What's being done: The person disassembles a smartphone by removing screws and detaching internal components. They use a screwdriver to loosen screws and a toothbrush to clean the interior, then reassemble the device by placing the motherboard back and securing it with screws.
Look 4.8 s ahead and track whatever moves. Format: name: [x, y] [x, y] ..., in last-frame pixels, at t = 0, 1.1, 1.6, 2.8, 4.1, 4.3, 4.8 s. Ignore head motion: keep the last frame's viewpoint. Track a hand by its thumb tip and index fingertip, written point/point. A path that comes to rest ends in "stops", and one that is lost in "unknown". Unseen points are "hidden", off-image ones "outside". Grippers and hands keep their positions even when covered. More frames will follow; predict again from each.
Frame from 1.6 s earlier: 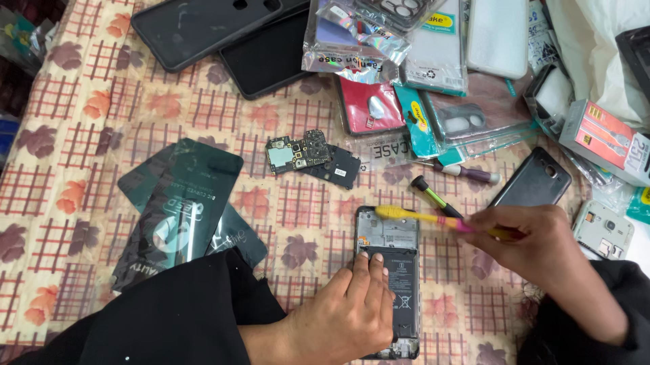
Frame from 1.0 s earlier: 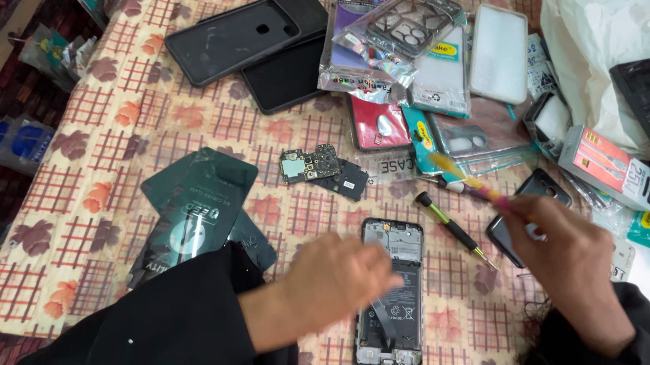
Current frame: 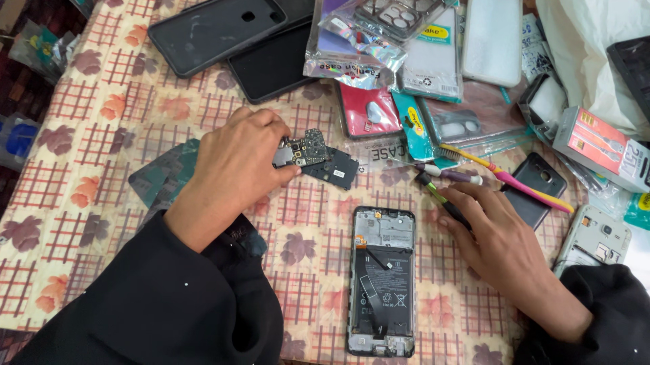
black and green screwdriver: [450, 209] [445, 209] [434, 294] [411, 295] [413, 270] [412, 273] [399, 303]
phone motherboard: [301, 150] [388, 229] stops
left hand: [295, 171]/[283, 136] [369, 233]/[380, 218] [376, 242]/[380, 216] [377, 241]/[383, 214] [380, 226]/[379, 217] [367, 247]/[381, 215] [370, 239]/[377, 215]
right hand: [444, 221]/[446, 190] [440, 223]/[438, 195] [426, 330]/[409, 274] [399, 272]/[402, 264] [410, 274]/[408, 250] [402, 272]/[400, 246] [388, 295]/[372, 265]

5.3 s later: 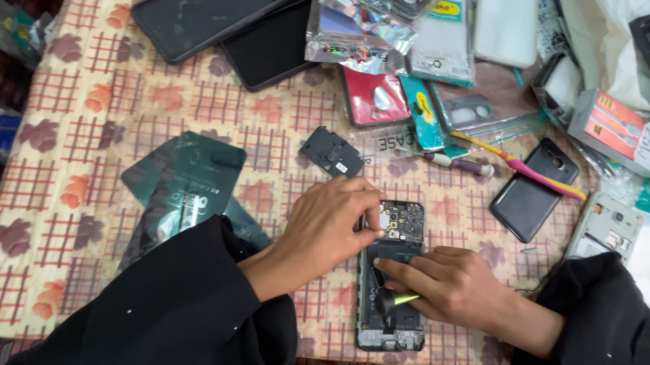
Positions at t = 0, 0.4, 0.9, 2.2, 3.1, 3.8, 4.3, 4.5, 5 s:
black and green screwdriver: [407, 299] [407, 303] [408, 308] [404, 300] [401, 300] [403, 296] [422, 301] [507, 253] [486, 222]
left hand: [376, 233]/[372, 222] [372, 234]/[358, 224] [374, 235]/[360, 225] [369, 236]/[353, 230] [364, 237]/[359, 222] [372, 234]/[365, 217] [373, 238]/[354, 222] stops
right hand: [393, 288]/[382, 264] [394, 293]/[379, 266] [390, 299]/[371, 273] [389, 294]/[371, 265] [389, 298]/[369, 266] [390, 296]/[370, 262] [423, 294]/[413, 268] [481, 245]/[544, 234] [471, 230]/[520, 210]

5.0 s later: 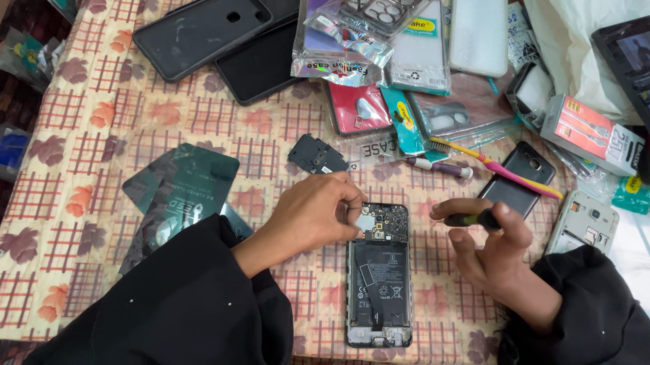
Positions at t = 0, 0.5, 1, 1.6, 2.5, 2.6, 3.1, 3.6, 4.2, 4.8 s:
black and green screwdriver: [467, 219] [477, 201] [470, 200] [466, 205] [466, 209] [465, 209] [461, 210] [463, 209] [473, 223] [444, 216]
black plastic motherboard cover: [317, 157] [317, 157] [317, 165] [380, 223] [379, 222] [377, 222] [377, 223] [379, 221] [379, 223] [374, 223]
left hand: [356, 237]/[343, 224] [345, 220]/[348, 191] [301, 178]/[318, 134] [370, 248]/[370, 204] [376, 238]/[369, 202] [377, 237]/[369, 201] [379, 225]/[371, 201] [373, 245]/[372, 206] [374, 236]/[377, 204] [373, 237]/[378, 206]
right hand: [455, 228]/[496, 206] [455, 213]/[513, 178] [454, 210]/[501, 175] [454, 221]/[492, 190] [457, 219]/[491, 193] [457, 219]/[490, 194] [454, 220]/[489, 197] [454, 220]/[489, 195] [448, 225]/[522, 212] [424, 222]/[486, 212]

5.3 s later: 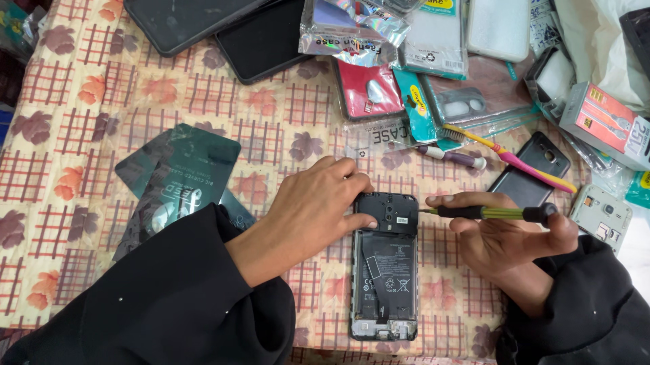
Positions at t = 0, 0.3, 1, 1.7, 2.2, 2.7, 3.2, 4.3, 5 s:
black and green screwdriver: [481, 212] [482, 217] [474, 218] [453, 217] [429, 209] [437, 208] [439, 192] [429, 214] [428, 213]
left hand: [371, 228]/[360, 196] [383, 240]/[383, 191] [384, 228]/[380, 197] [381, 228]/[379, 199] [383, 229]/[378, 197] [369, 238]/[378, 195] [364, 238]/[381, 197] [368, 233]/[378, 192] [366, 236]/[376, 188]
right hand: [454, 218]/[541, 215] [453, 215]/[539, 228] [448, 218]/[530, 226] [435, 230]/[471, 208] [416, 218]/[477, 196] [419, 220]/[478, 185] [415, 220]/[476, 189] [411, 226]/[469, 211] [403, 226]/[464, 203]

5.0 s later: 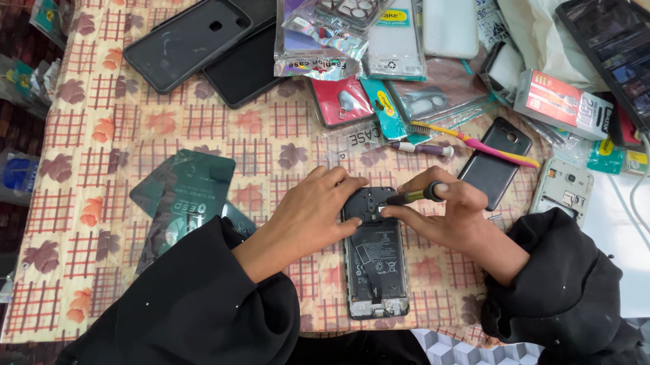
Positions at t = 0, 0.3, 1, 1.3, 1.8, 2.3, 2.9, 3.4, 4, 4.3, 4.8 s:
black and green screwdriver: [408, 197] [414, 193] [412, 184] [413, 183] [450, 169] [436, 177] [438, 193] [431, 194] [440, 227] [439, 229] [428, 240]
black plastic motherboard cover: [370, 205] [371, 204] [371, 205] [371, 203] [376, 206] [380, 203] [311, 156] [291, 159] stops
left hand: [357, 226]/[361, 181] [358, 225]/[363, 183] [359, 224]/[362, 181] [357, 225]/[363, 179] [347, 216]/[369, 178] [356, 223]/[364, 190] [276, 174]/[282, 156] [358, 217]/[355, 179] [364, 233]/[365, 194] [361, 235]/[371, 195] [359, 235]/[365, 190]
right hand: [389, 212]/[435, 182] [398, 206]/[449, 179] [401, 199]/[445, 163] [396, 195]/[447, 160] [416, 182]/[484, 149] [414, 191]/[478, 157] [410, 200]/[480, 150] [404, 203]/[456, 164] [410, 220]/[414, 212] [410, 221]/[420, 216] [411, 227]/[404, 225]

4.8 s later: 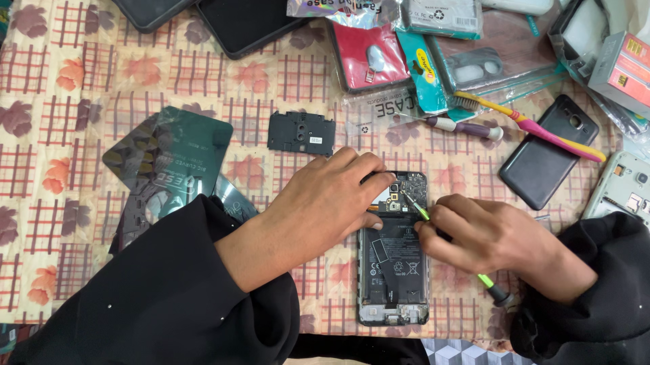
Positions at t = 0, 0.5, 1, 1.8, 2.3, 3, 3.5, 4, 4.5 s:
black and green screwdriver: [454, 243] [456, 252] [464, 237] [497, 232] [460, 260] [449, 226] [464, 211] [486, 161] [468, 195]
phone motherboard: [398, 193] [398, 193] [398, 193] [398, 193] [398, 193] [392, 199] [394, 201] [400, 186] [298, 124]
left hand: [374, 229]/[386, 179] [375, 229]/[389, 181] [373, 209]/[393, 185] [371, 219]/[386, 186] [371, 217]/[383, 178] [378, 236]/[385, 173] [389, 220]/[383, 183] [387, 191]/[386, 179] [291, 127]/[291, 96]
right hand: [435, 225]/[428, 224] [431, 235]/[438, 230] [419, 238]/[440, 227] [454, 230]/[467, 225] [439, 252]/[432, 245] [417, 224]/[419, 210] [447, 199]/[439, 183] [498, 184]/[513, 165] [521, 138]/[540, 121]

